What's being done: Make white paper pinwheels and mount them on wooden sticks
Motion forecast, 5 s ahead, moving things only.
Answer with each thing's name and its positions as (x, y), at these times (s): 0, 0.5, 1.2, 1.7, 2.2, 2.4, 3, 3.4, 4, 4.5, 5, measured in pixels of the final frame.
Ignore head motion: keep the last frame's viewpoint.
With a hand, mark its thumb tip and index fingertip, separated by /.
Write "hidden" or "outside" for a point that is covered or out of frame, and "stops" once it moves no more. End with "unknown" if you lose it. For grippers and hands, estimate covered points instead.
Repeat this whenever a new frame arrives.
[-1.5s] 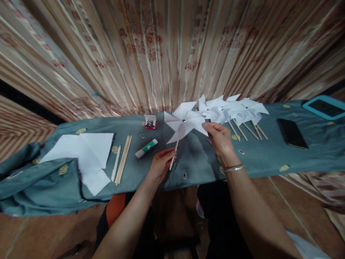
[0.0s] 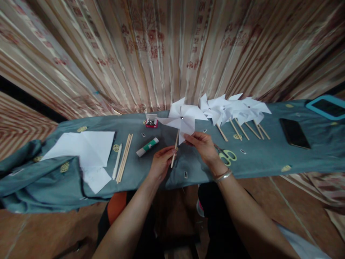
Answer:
white paper pinwheel on a wooden stick: (182, 119) (182, 121) (185, 120) (190, 119) (195, 114) (194, 111) (191, 107) (175, 107) (181, 115) (188, 116) (192, 112)
left hand: (178, 150)/(176, 147) (179, 151)/(177, 148) (181, 152)/(179, 149) (186, 152)/(183, 150) (190, 164)/(188, 161) (196, 171)/(192, 167) (206, 213)/(199, 204) (191, 215)/(189, 221) (212, 210)/(208, 218) (211, 207)/(207, 212) (216, 200)/(211, 206)
right hand: (183, 135)/(186, 141) (180, 136)/(182, 141) (176, 140)/(178, 144) (180, 139)/(182, 143) (185, 138)/(186, 142) (187, 135)/(188, 141) (185, 131)/(188, 139) (172, 132)/(176, 140) (180, 140)/(184, 145) (187, 137)/(189, 141) (191, 131)/(191, 137)

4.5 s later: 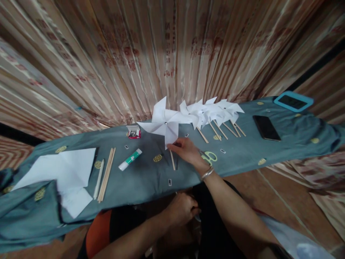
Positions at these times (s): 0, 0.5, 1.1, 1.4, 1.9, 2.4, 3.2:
white paper pinwheel on a wooden stick: (165, 125) (169, 121) (196, 106) (194, 109) (193, 112) (192, 115) (192, 119)
left hand: (199, 212)/(196, 218) (202, 204)/(198, 211) (201, 204)/(196, 213) (200, 206)/(196, 214) (199, 206)/(193, 214) (200, 205)/(193, 213) (200, 206)/(196, 213)
right hand: (167, 145)/(170, 150) (170, 139)/(172, 145) (196, 123)/(198, 129) (199, 124)/(201, 128) (198, 127)/(199, 128) (198, 127)/(198, 129) (199, 127)/(201, 127)

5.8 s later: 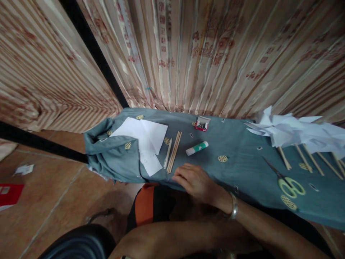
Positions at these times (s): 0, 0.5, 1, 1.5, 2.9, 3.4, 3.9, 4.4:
left hand: (263, 250)/(260, 237) (258, 234)/(252, 231) (267, 241)/(245, 235) (269, 242)/(244, 234) unknown
right hand: (172, 178)/(176, 182) (161, 146)/(158, 145) (159, 146)/(159, 148) (159, 144)/(160, 147) (160, 126)/(160, 128) (151, 138)/(154, 134) (155, 146)/(155, 148) (158, 147)/(160, 147)

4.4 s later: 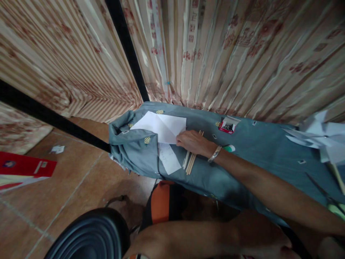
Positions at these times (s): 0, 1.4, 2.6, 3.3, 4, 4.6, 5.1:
square white paper sheet: (171, 129) (209, 111) (275, 199) (265, 182) (256, 179) (259, 180) (263, 181)
left hand: outside/(278, 257) (292, 249)/(269, 240) (252, 210)/(255, 199) (259, 213)/(276, 200) (251, 214)/(262, 194) (246, 211)/(258, 191) (235, 206)/(249, 190)
right hand: (177, 144)/(179, 144) (235, 123)/(233, 129) (296, 212)/(288, 199) (276, 181)/(272, 181) (270, 178)/(270, 180) (266, 191)/(274, 174) (297, 196)/(300, 180)

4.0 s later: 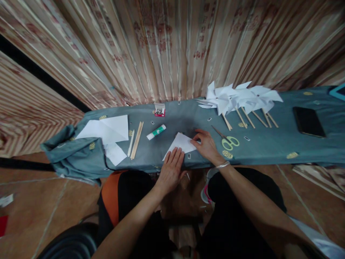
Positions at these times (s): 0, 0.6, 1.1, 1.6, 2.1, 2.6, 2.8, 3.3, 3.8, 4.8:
square white paper sheet: (181, 145) (181, 144) (184, 144) (180, 145) (179, 141) (177, 141) (179, 143) (182, 150) (179, 150) (187, 148)
left hand: (184, 170)/(185, 153) (182, 169)/(184, 152) (173, 170)/(178, 154) (162, 174)/(164, 158) (168, 171)/(166, 156) (169, 169)/(162, 154) (169, 164)/(154, 148) (181, 155)/(175, 145) (174, 154)/(157, 140) (175, 158)/(177, 159)
right hand: (192, 140)/(192, 142) (187, 150)/(190, 137) (206, 145)/(207, 134) (210, 143)/(205, 135) (191, 139)/(190, 131) (192, 135)/(185, 134) (196, 136)/(189, 135) (196, 142)/(190, 142) (196, 158)/(192, 156) (203, 153)/(199, 155)

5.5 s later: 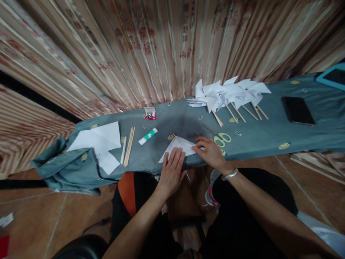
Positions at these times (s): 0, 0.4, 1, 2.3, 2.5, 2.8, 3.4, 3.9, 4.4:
right hand: (193, 147)/(195, 150) (192, 144)/(194, 148) (192, 144)/(194, 148) (199, 148)/(198, 139) (200, 149)/(197, 141) (198, 146)/(194, 139) (167, 150)/(167, 152) (168, 146)/(169, 147) (175, 134)/(175, 136)

